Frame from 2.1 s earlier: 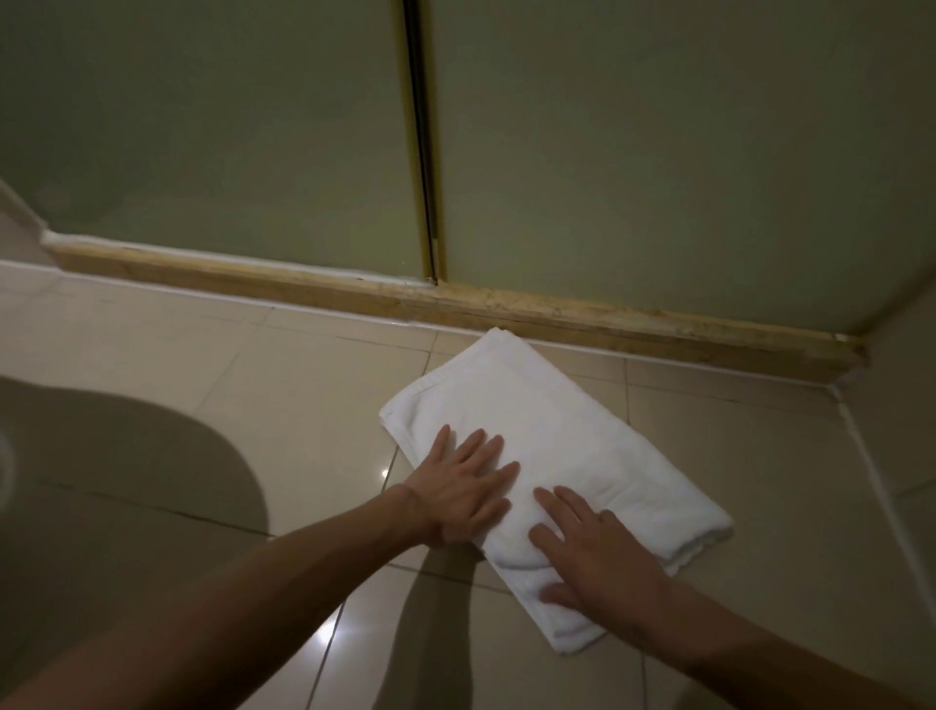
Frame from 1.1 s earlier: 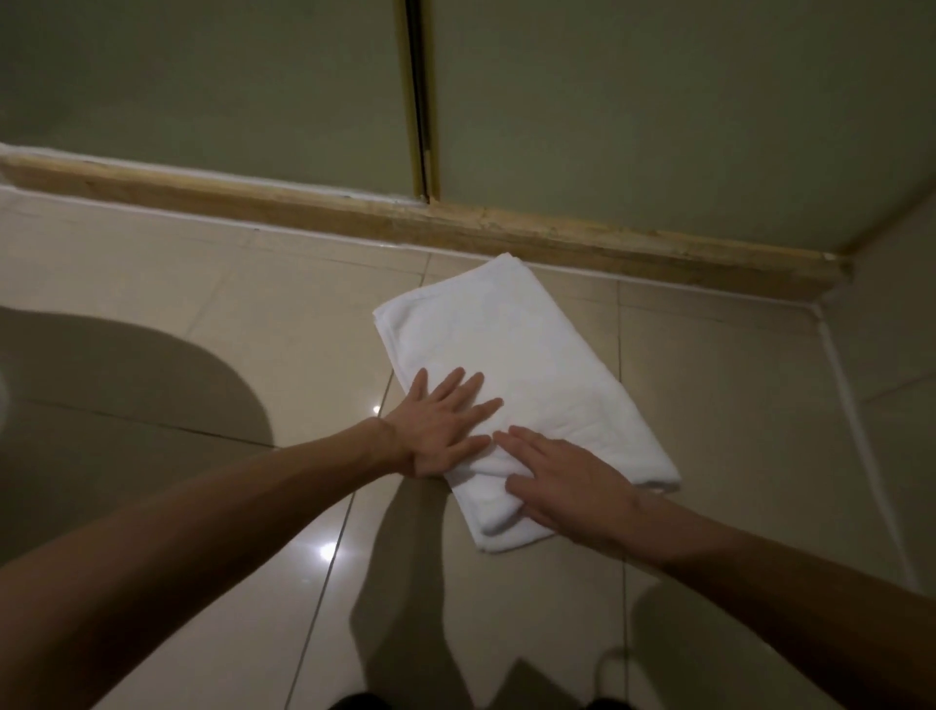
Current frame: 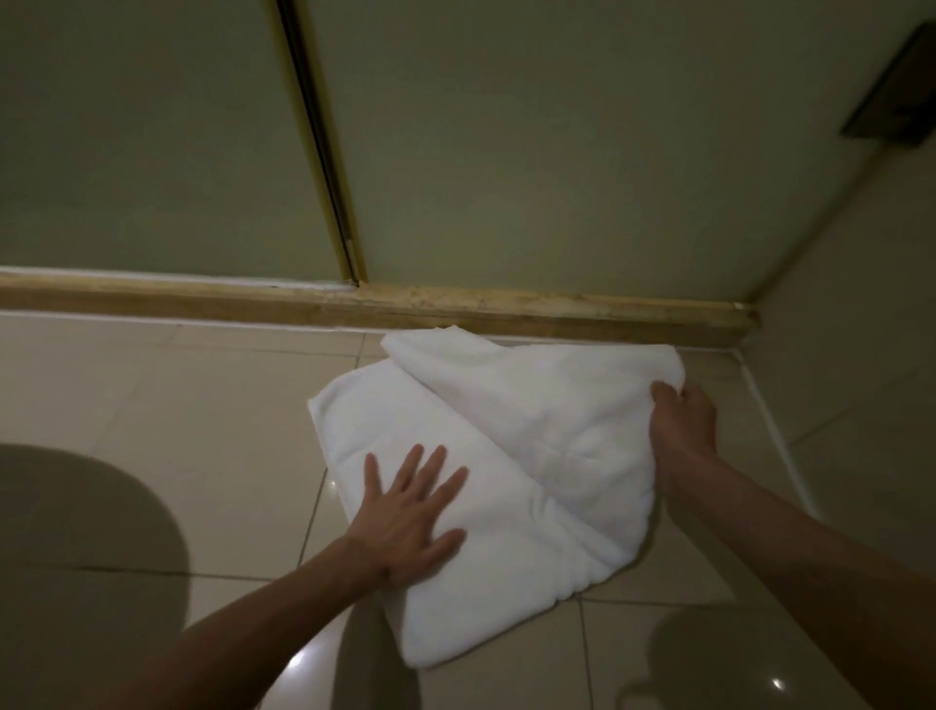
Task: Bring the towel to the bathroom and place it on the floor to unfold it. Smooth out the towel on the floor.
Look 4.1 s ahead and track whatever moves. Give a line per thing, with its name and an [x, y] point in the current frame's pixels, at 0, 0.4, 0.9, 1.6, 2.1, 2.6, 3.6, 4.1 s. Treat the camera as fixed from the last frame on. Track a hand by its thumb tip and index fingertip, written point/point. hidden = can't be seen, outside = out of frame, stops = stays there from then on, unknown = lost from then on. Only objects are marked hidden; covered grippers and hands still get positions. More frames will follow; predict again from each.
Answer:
white towel: [497, 476] [469, 474] [467, 476] [482, 472] [479, 473] [469, 477] [452, 481] [461, 484]
left hand: [466, 528]/[466, 463] [407, 518]/[418, 449] [460, 495]/[457, 434] [436, 496]/[433, 432] [433, 501]/[428, 436] [415, 506]/[418, 439] [386, 498]/[399, 436] [405, 510]/[405, 446]
right hand: [659, 383]/[656, 382] [642, 472]/[667, 464] [520, 458]/[523, 419] [614, 485]/[600, 440] [634, 497]/[611, 441] [619, 509]/[597, 454] [553, 494]/[543, 455] [574, 472]/[541, 439]

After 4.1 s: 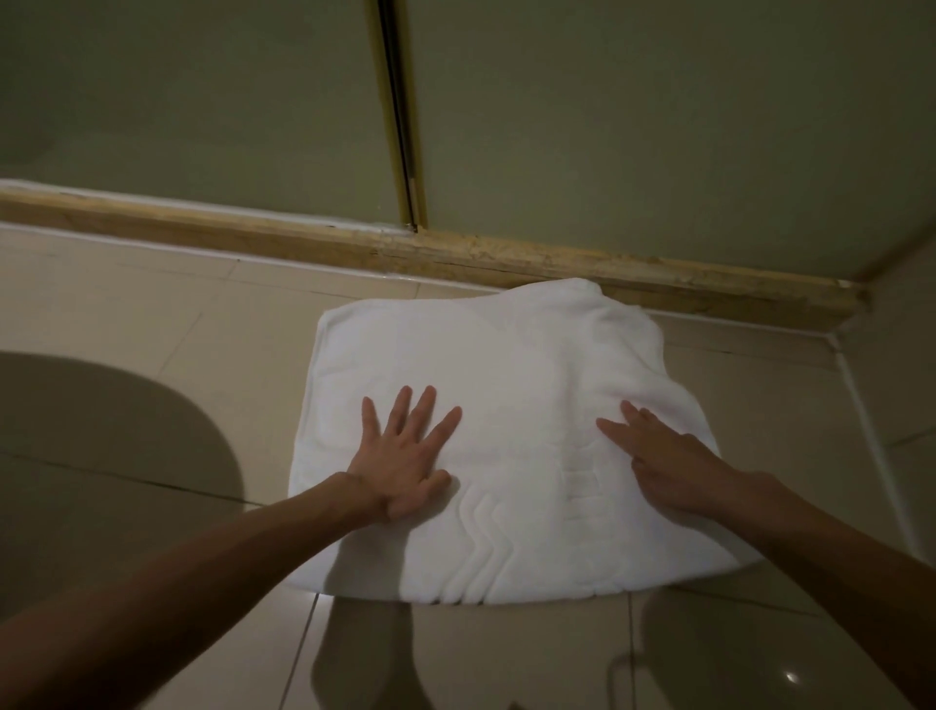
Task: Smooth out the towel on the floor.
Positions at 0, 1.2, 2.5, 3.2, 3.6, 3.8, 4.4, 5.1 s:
white towel: [512, 447] [513, 461] [529, 450] [532, 433] [573, 450] [604, 460] [632, 490] [637, 516]
left hand: [454, 466]/[457, 402] [383, 350]/[381, 324] [490, 396]/[485, 380] [630, 506]/[634, 489] [783, 565]/[806, 527] [812, 616]/[896, 586] outside [617, 433]/[618, 388]
right hand: [634, 449]/[600, 410] [534, 495]/[540, 427] [489, 319]/[505, 339] [652, 321]/[652, 325] [779, 343]/[768, 341] [844, 369]/[838, 375] outside [696, 432]/[714, 387]

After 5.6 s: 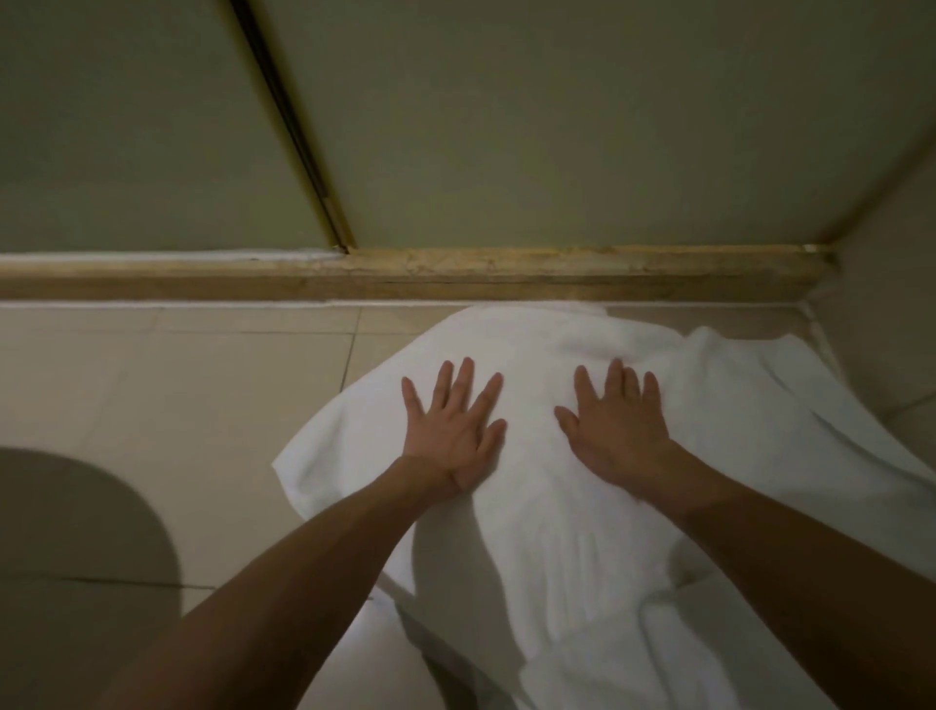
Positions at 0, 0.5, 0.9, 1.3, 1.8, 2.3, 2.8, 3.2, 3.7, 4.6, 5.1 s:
white towel: [585, 520] [547, 519] [547, 517] [541, 524] [501, 499] [452, 459] [447, 450] [464, 450] [479, 452] [495, 506] [493, 511]
left hand: [502, 417]/[496, 370] [450, 435]/[438, 385] [465, 381]/[452, 332] [467, 383]/[462, 334] [408, 376]/[393, 331] [330, 369]/[306, 329] [360, 361]/[340, 311] [361, 355]/[347, 312] [381, 368]/[366, 320] [339, 551]/[298, 484] [429, 583]/[370, 512]
right hand: [560, 403]/[581, 363] [504, 409]/[514, 364] [472, 425]/[479, 375] [443, 456]/[445, 405] [402, 450]/[402, 397] [344, 438]/[333, 389] [374, 378]/[376, 331] [400, 362]/[395, 326] [470, 347]/[433, 330] [444, 572]/[421, 503] [519, 466]/[503, 416]

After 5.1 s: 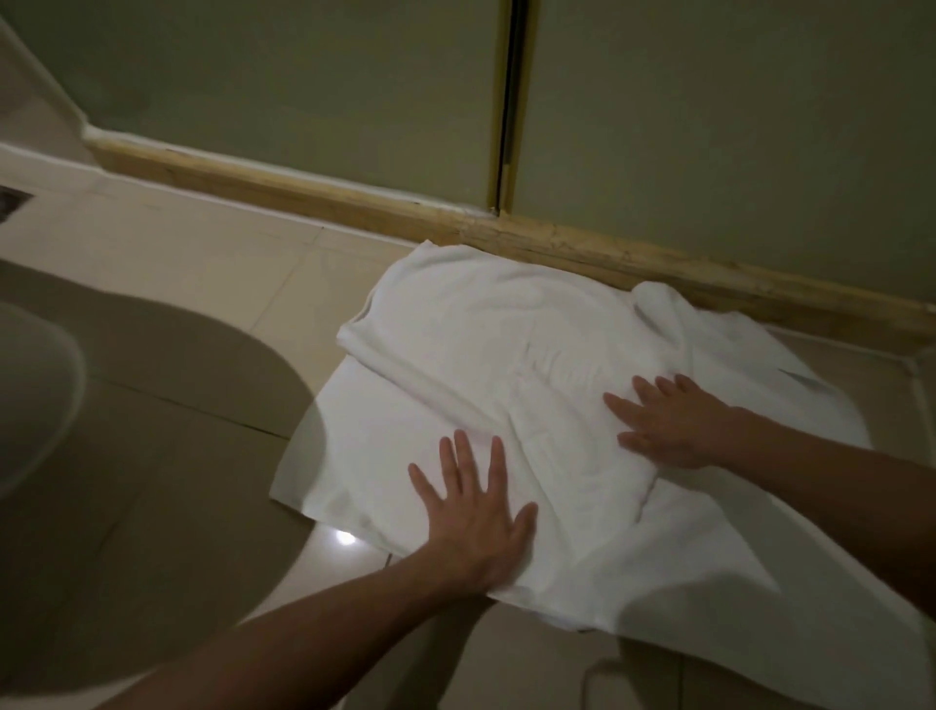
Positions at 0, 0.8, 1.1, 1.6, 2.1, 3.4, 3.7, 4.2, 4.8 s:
white towel: [592, 461] [559, 471] [562, 468] [556, 465] [550, 453] [529, 490] [523, 487] [546, 494] [559, 468]
left hand: [537, 500]/[493, 435] [456, 432]/[454, 370] [546, 497]/[532, 456] [591, 495]/[561, 501] [520, 469]/[493, 455] [505, 379]/[531, 361] [506, 398]/[514, 349] [491, 425]/[505, 388] [526, 383]/[533, 340]
right hand: [617, 432]/[607, 389] [562, 470]/[553, 444] [568, 370]/[516, 345] [497, 384]/[497, 388] [534, 351]/[526, 353] [573, 461]/[588, 434] [599, 497]/[609, 472] [667, 468]/[661, 445] [683, 390]/[673, 387]

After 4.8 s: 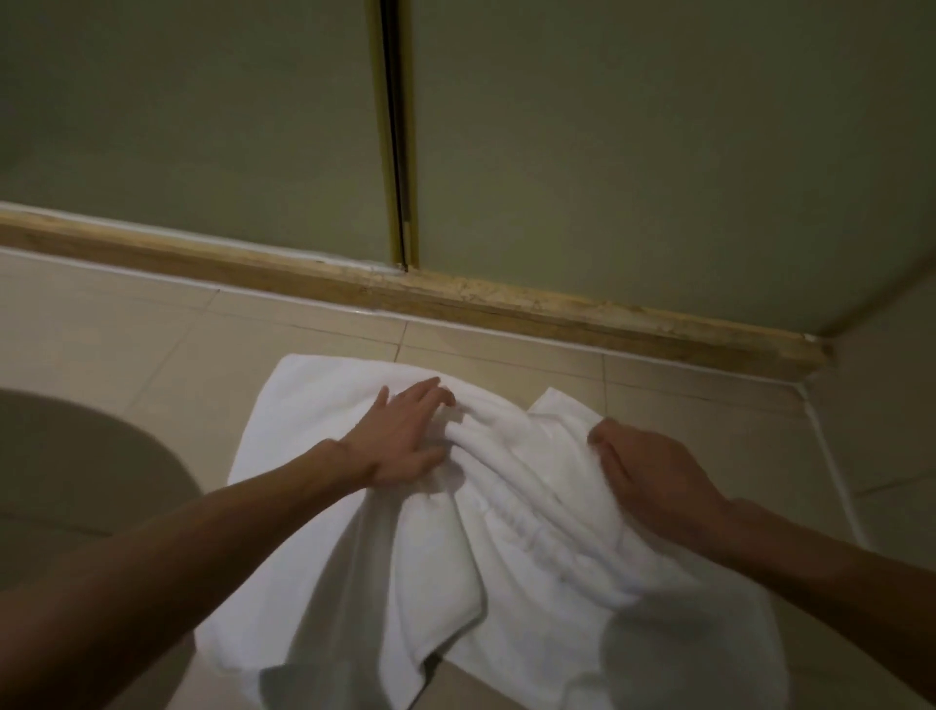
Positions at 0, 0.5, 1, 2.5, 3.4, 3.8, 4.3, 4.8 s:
white towel: [483, 542] [479, 534] [487, 533] [450, 466] [480, 485] [492, 498] [489, 504] [451, 514]
left hand: [443, 448]/[449, 399] [409, 423]/[400, 387] [399, 408]/[390, 373] [365, 367]/[357, 325] [362, 411]/[351, 371] [327, 543]/[326, 483] [240, 668]/[271, 565] [228, 638]/[208, 562]
right hand: [598, 443]/[590, 440] [566, 469]/[557, 427] [598, 427]/[609, 402] [388, 398]/[397, 346] [366, 457]/[364, 406] [348, 609]/[328, 524] [435, 637]/[416, 644] outside

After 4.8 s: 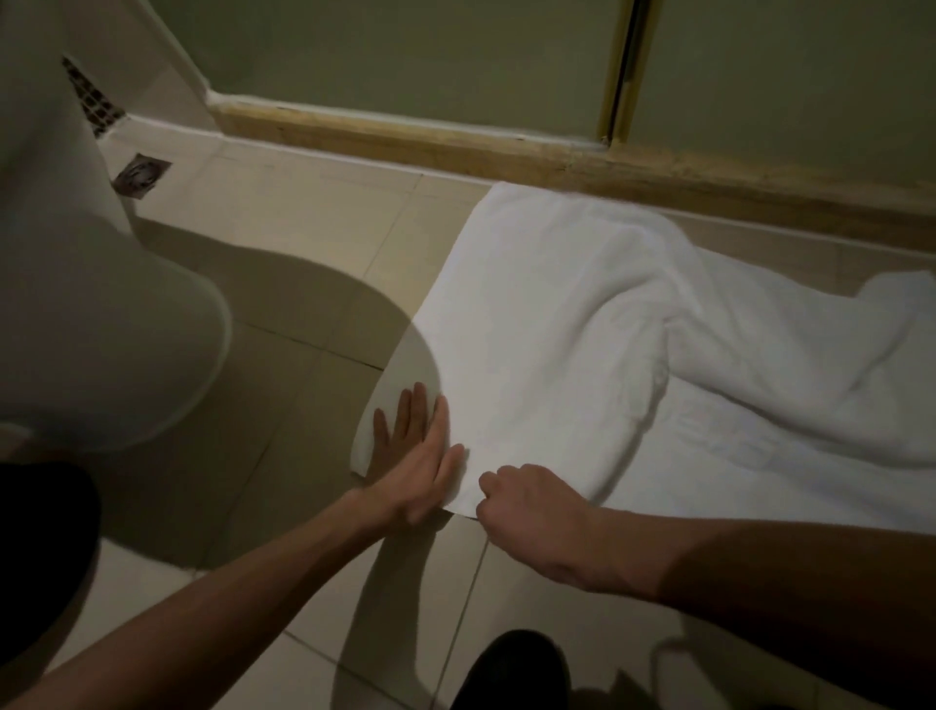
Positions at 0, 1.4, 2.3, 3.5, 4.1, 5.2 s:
white towel: [658, 381] [684, 395] [748, 421] [732, 415] [728, 354] [744, 355]
left hand: [464, 446]/[441, 391] [935, 616]/outside outside outside outside outside
right hand: [528, 548]/[523, 537] [927, 694]/[900, 599] outside outside outside outside

